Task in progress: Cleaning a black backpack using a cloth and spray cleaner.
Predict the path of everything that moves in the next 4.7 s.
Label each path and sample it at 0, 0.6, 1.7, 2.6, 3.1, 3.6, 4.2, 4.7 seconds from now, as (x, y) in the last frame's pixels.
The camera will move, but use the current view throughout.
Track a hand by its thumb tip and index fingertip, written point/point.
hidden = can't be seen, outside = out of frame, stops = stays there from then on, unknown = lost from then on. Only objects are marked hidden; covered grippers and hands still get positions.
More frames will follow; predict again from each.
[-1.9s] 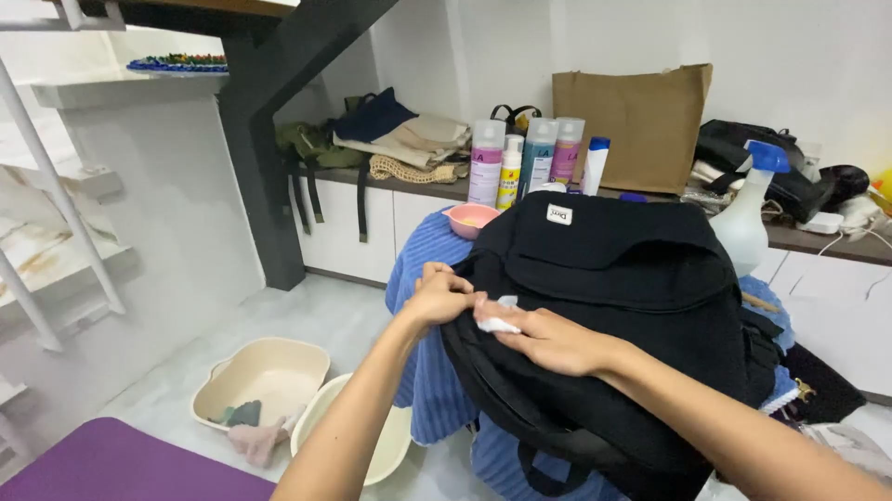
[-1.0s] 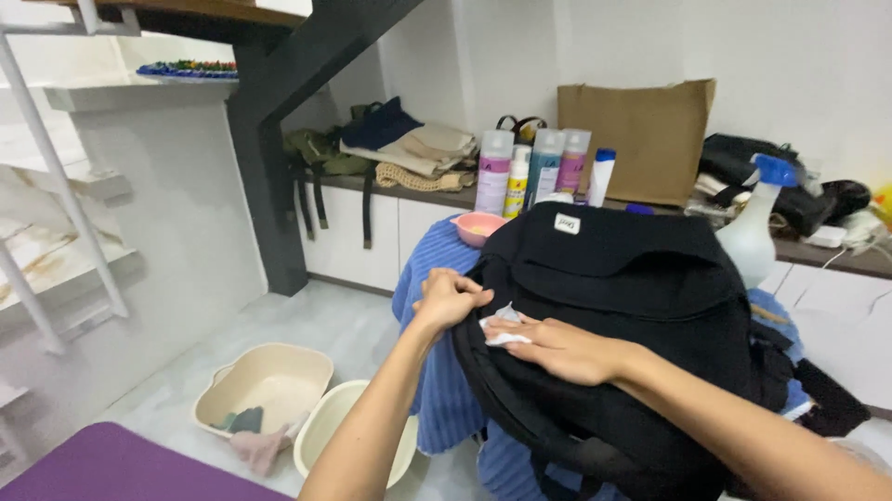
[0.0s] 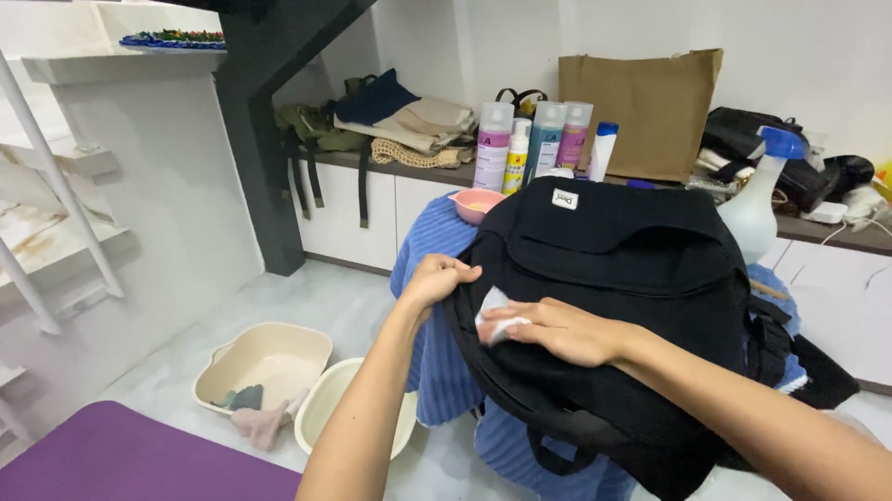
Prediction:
black backpack: (608, 313) (602, 316) (599, 311) (645, 338) (586, 324) (597, 312) (598, 318) (593, 319)
white cloth: (498, 316) (484, 295) (506, 299) (827, 309) (682, 279) (587, 324) (724, 331) (689, 342)
left hand: (482, 274)/(471, 273) (474, 270)/(470, 270) (470, 275)/(463, 280) (650, 446)/(647, 366) (589, 283)/(582, 293) (559, 274)/(552, 296) (571, 265)/(550, 281) (564, 266)/(541, 277)
right hand: (508, 329)/(483, 341) (491, 314)/(462, 305) (508, 320)/(489, 311) (879, 310)/(822, 284) (666, 327)/(645, 278) (590, 352)/(566, 327) (709, 364)/(691, 330) (706, 368)/(681, 340)

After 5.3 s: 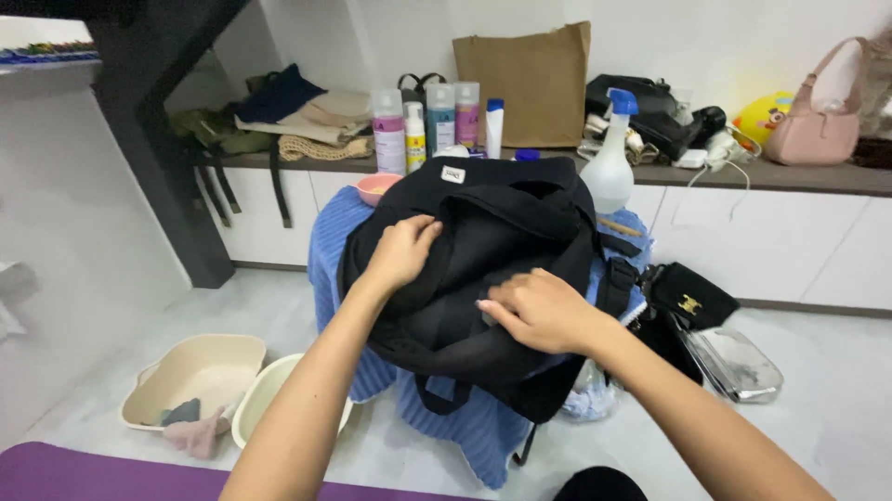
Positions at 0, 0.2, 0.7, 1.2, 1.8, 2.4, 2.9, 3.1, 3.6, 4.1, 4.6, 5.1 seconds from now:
black backpack: (474, 276) (467, 267) (477, 255) (484, 254) (480, 257) (484, 257) (479, 263) stops
white cloth: (491, 309) (532, 270) (552, 212) (535, 233) (512, 263) (490, 289) (484, 293) (507, 336) (517, 325) (514, 308) (638, 268) (596, 290)
left hand: (437, 227)/(437, 222) (440, 239)/(465, 195) (511, 255)/(505, 264) (506, 269)/(519, 276) (505, 276)/(517, 279) (492, 272)/(506, 271) (486, 272)/(500, 272) (485, 276)/(494, 287) (479, 271)/(495, 272) stops
right hand: (482, 304)/(509, 318) (501, 271)/(538, 291) (528, 206)/(560, 240) (515, 299)/(510, 254) (506, 305)/(493, 266) (512, 345)/(475, 297) (514, 350)/(463, 301) (548, 401)/(499, 343) (535, 366)/(496, 336) (535, 343)/(494, 323) (650, 306)/(628, 276) (618, 319)/(583, 297)

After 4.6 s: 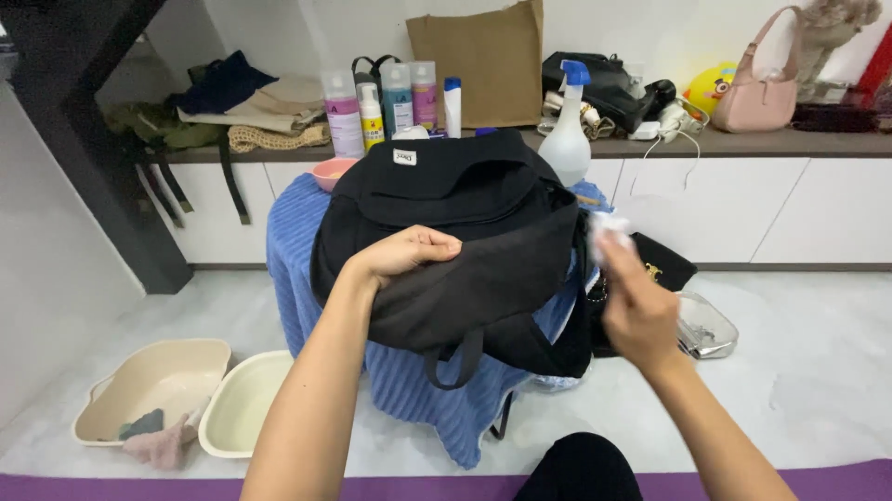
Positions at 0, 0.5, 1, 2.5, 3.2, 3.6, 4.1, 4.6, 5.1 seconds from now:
white cloth: (608, 234) (569, 260) (569, 205) (489, 168) (477, 164) (494, 160) (483, 165) (472, 119) (484, 106)
spray bottle with blue nozzle: (566, 134) (566, 134) (566, 134) (566, 134) (566, 134) (566, 134) (571, 146) (583, 119) (592, 152)
left hand: (449, 249)/(465, 249) (450, 251)/(464, 251) (527, 210)/(523, 178) (468, 169)/(464, 168) (501, 122)/(484, 145) (489, 106)/(477, 144) (482, 102)/(468, 136) (441, 78)/(466, 98) (442, 70)/(481, 73)
right hand: (621, 270)/(599, 242) (592, 286)/(558, 267) (599, 180)/(587, 175) (526, 139)/(517, 123) (519, 156)/(505, 140) (528, 157)/(518, 144) (566, 103)/(606, 91) (567, 62)/(571, 62) (518, 108)/(547, 132)

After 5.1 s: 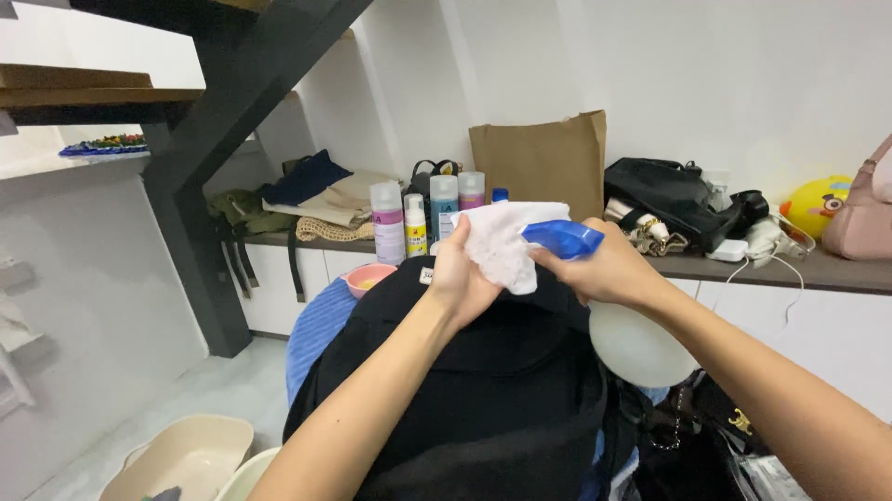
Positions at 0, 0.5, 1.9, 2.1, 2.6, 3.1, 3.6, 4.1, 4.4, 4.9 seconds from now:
white cloth: (505, 244) (508, 251) (538, 299) (561, 313) (539, 364) (563, 396) (509, 461) (521, 453) (519, 448) (527, 450)
spray bottle with blue nozzle: (630, 313) (634, 317) (621, 253) stops
left hand: (459, 207)/(506, 208) (471, 211)/(510, 216) (588, 231)/(566, 277) (599, 255)/(587, 289) (524, 353)/(514, 326) (543, 364)/(549, 339) (468, 436)/(473, 438) (464, 430)/(471, 436) (463, 431)/(472, 438) (459, 433)/(468, 446)
right hand: (535, 257)/(568, 289) (540, 264)/(565, 287) (585, 264)/(580, 230) (582, 319)/(566, 280) (562, 353)/(558, 335) (542, 405)/(558, 364) (488, 498)/(473, 453) (536, 481)/(518, 446) (535, 469)/(517, 449) (531, 471)/(513, 452)

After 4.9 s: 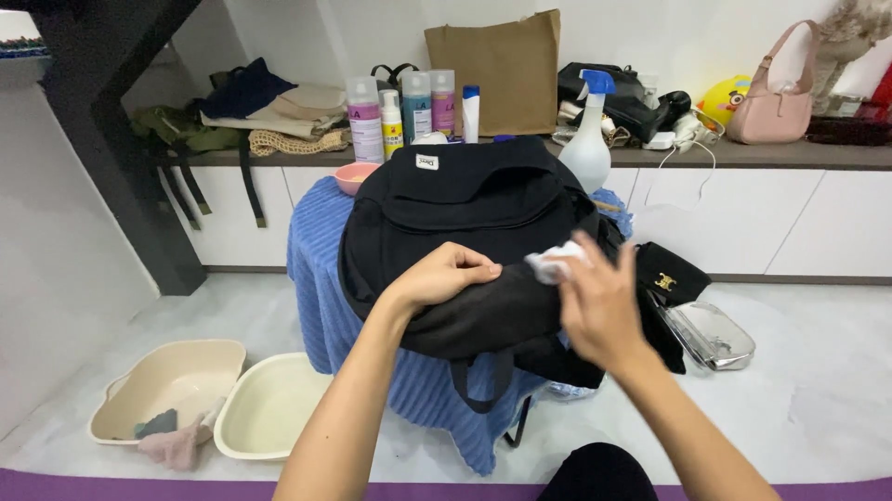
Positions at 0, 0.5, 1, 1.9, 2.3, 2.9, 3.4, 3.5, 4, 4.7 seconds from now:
white cloth: (555, 262) (501, 284) (514, 281) (559, 260) (556, 257) (557, 265) (556, 246) (539, 274) (508, 297) (511, 297)
right hand: (560, 275)/(544, 266) (511, 303)/(489, 296) (527, 300)/(507, 287) (594, 279)/(581, 276) (546, 282)/(552, 259) (548, 279)/(555, 279) (560, 269)/(569, 277) (522, 287)/(533, 300) (470, 326)/(478, 332) (467, 323)/(479, 321)

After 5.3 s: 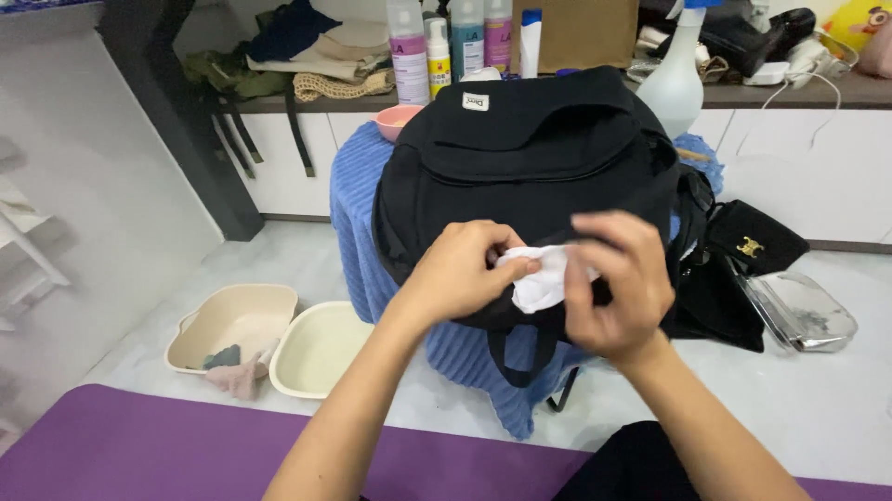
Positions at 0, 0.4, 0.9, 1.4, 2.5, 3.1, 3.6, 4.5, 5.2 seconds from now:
black backpack: (527, 202) (528, 196) (534, 205) (536, 208) (543, 209) (537, 202) (543, 203) (541, 206) (537, 210)
white cloth: (544, 276) (540, 262) (569, 247) (550, 257) (559, 234) (491, 158) (580, 231) (597, 234) (565, 201)
left hand: (527, 271)/(521, 262) (500, 257)/(524, 236) (550, 253)/(561, 219) (535, 273)/(537, 240) (561, 250)/(545, 233) (479, 153)/(481, 163) (581, 240)/(558, 233) (601, 250)/(596, 230) (572, 196)/(564, 191)
right hand: (566, 251)/(567, 247) (559, 208)/(544, 241) (546, 210)/(558, 228) (547, 202)/(555, 219) (558, 212)/(562, 228) (553, 196)/(545, 217) (557, 192)/(550, 219) (606, 153)/(580, 178) (619, 154)/(590, 180)

